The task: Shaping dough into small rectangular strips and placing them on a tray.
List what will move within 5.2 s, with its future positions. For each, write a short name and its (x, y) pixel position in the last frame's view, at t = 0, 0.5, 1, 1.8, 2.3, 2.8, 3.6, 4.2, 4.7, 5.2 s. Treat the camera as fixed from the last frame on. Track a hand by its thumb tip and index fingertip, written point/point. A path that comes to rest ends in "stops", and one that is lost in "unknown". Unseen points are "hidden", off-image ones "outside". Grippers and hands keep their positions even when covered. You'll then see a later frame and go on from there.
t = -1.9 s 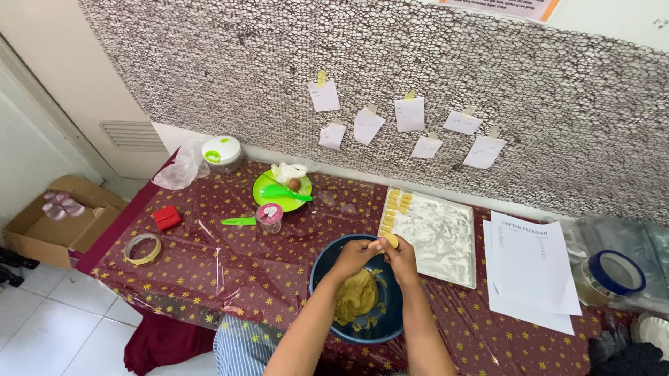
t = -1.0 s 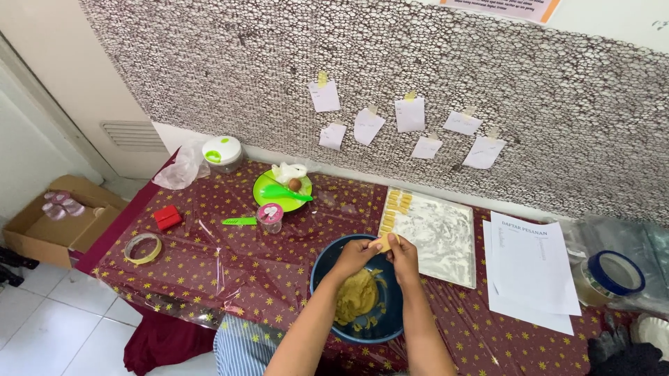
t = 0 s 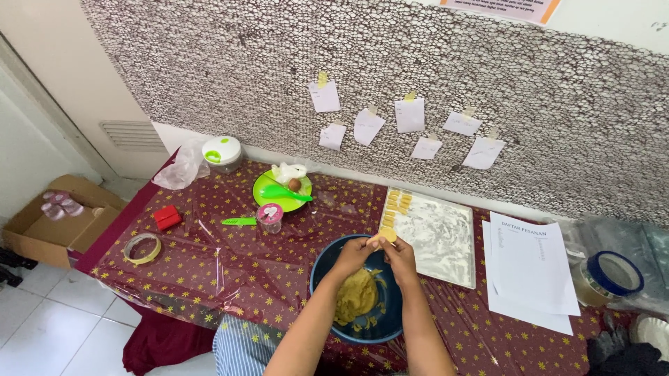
left hand: (382, 241)/(379, 250) (371, 234)/(376, 250) (374, 237)/(374, 257) (371, 232)/(373, 258) (372, 234)/(374, 260) (374, 234)/(375, 261) (373, 235)/(374, 259) (377, 237)/(375, 260) stops
right hand: (381, 237)/(381, 240) (378, 236)/(379, 243) (381, 235)/(384, 243) (377, 235)/(375, 251) (377, 235)/(373, 246) (381, 232)/(375, 247) (378, 231)/(374, 237) (379, 236)/(377, 241) (392, 231)/(379, 243) (397, 230)/(380, 243)

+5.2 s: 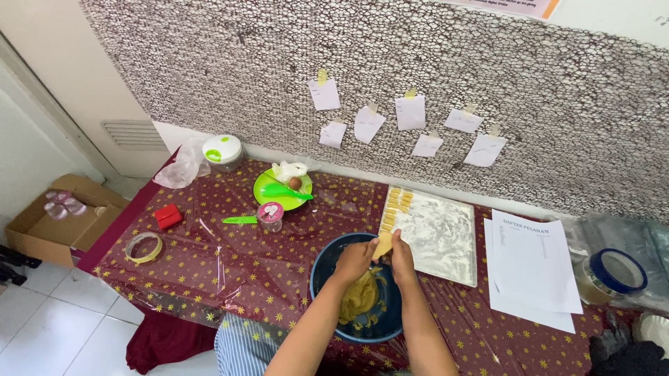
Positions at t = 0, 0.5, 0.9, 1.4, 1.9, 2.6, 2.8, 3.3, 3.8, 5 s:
piece of yellow dough on a small pink mold: (383, 243) (380, 241) (380, 238) (376, 235) (374, 236) (372, 232) stops
left hand: (378, 238)/(376, 260) (377, 235)/(373, 262) (370, 231)/(369, 260) (365, 230)/(368, 261) (361, 229)/(367, 263) (355, 227)/(364, 257) (354, 226)/(366, 257) (353, 223)/(365, 258) (355, 224)/(365, 259) (363, 229)/(367, 252)
right hand: (398, 229)/(381, 243) (391, 230)/(379, 241) (375, 235)/(375, 243) (370, 238)/(371, 242) (375, 233)/(373, 240) (370, 241)/(372, 225) (366, 244)/(370, 226) (364, 247)/(368, 228) (362, 244)/(364, 236) (373, 235)/(364, 236)

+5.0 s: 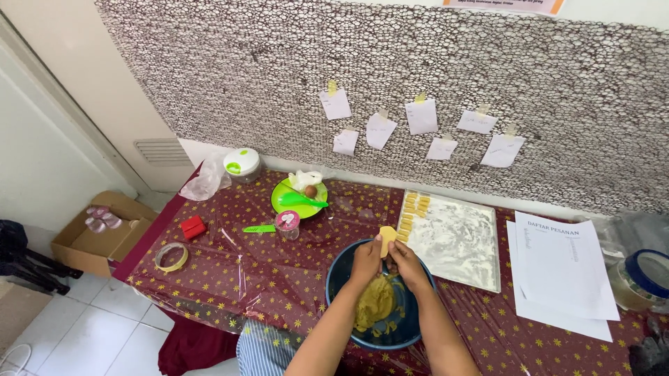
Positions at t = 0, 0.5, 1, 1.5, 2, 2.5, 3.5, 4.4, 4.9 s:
piece of yellow dough on a small pink mold: (387, 238) (386, 238) (394, 243) (394, 247) (398, 248) (401, 245) (403, 248) (397, 248) (395, 245)
left hand: (380, 235)/(385, 259) (379, 236)/(384, 257) (387, 241)/(390, 253) (388, 242)/(392, 257) (392, 244)/(395, 259) (396, 248)/(392, 265) (396, 256)/(389, 267) (397, 252)/(392, 264) (387, 242)/(391, 260)
right hand: (390, 242)/(381, 243) (388, 243)/(381, 246) (399, 236)/(392, 249) (403, 235)/(394, 241) (399, 236)/(396, 245) stops

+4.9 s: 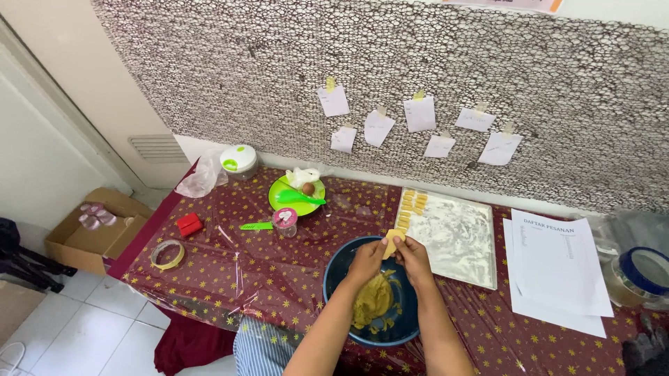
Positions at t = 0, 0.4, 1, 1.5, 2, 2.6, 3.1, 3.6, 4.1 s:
piece of yellow dough on a small pink mold: (392, 241) (393, 241) (393, 241) (383, 241) (371, 236) (383, 243) (378, 246) (365, 241) (366, 244)
left hand: (385, 239)/(388, 257) (379, 236)/(383, 264) (383, 239)/(389, 260) (374, 233)/(386, 256) (362, 230)/(375, 241) (377, 237)/(381, 249) (367, 240)/(379, 248) (358, 236)/(364, 239) (356, 238)/(364, 242)
right hand: (396, 235)/(393, 240) (385, 239)/(388, 240) (384, 239)/(387, 239) (402, 228)/(385, 237) (401, 224)/(386, 229) (398, 218)/(387, 232) (405, 223)/(380, 240) (375, 229)/(369, 234) (389, 227)/(372, 234)

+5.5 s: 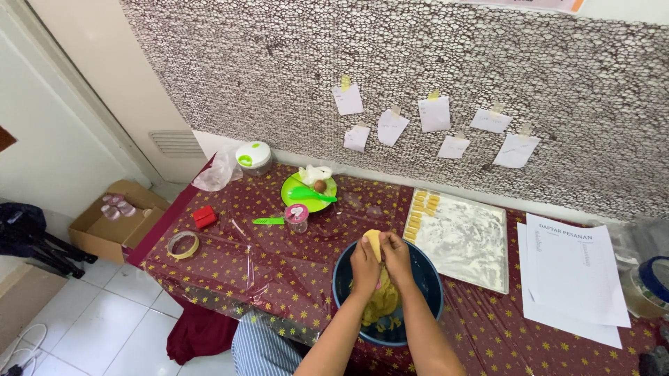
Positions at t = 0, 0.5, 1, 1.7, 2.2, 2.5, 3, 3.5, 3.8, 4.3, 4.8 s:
piece of yellow dough on a small pink mold: (373, 243) (374, 245) (378, 245) (380, 247) (376, 248) (379, 248) (395, 250) (385, 258) (377, 253) stops
left hand: (362, 239)/(374, 245) (363, 239)/(375, 246) (368, 239)/(377, 250) (369, 240)/(377, 246) (365, 240)/(378, 251) (371, 245)/(375, 246) (392, 261)/(392, 259) (379, 263)/(383, 261) stops
right hand: (381, 232)/(376, 238) (378, 233)/(375, 237) (388, 229)/(379, 233) (394, 228)/(382, 240) (385, 234)/(378, 239) (396, 229)/(384, 239) (380, 244)/(381, 243) (390, 235)/(383, 252) (380, 243)/(380, 244) stops

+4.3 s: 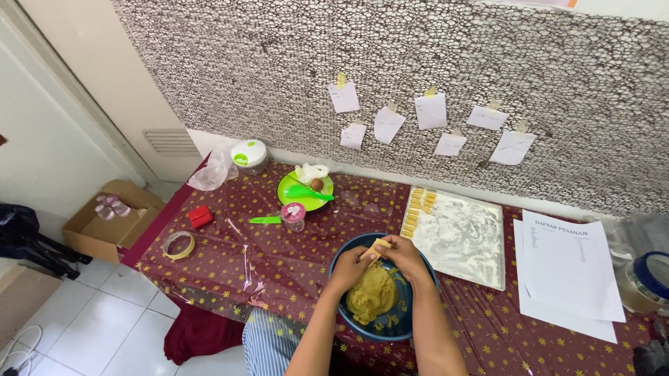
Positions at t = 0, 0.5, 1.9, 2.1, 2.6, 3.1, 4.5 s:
left hand: (375, 256)/(375, 255) (377, 257)/(376, 255) (376, 258)/(378, 257) (375, 256)/(376, 256) (375, 256)/(376, 254) (377, 260)/(378, 259) (361, 248)/(365, 249)
right hand: (373, 246)/(375, 243) (376, 242)/(377, 244) (381, 236)/(379, 246) (386, 232)/(379, 244) (382, 236)/(377, 244) (391, 227)/(374, 243) (379, 244)/(376, 247)

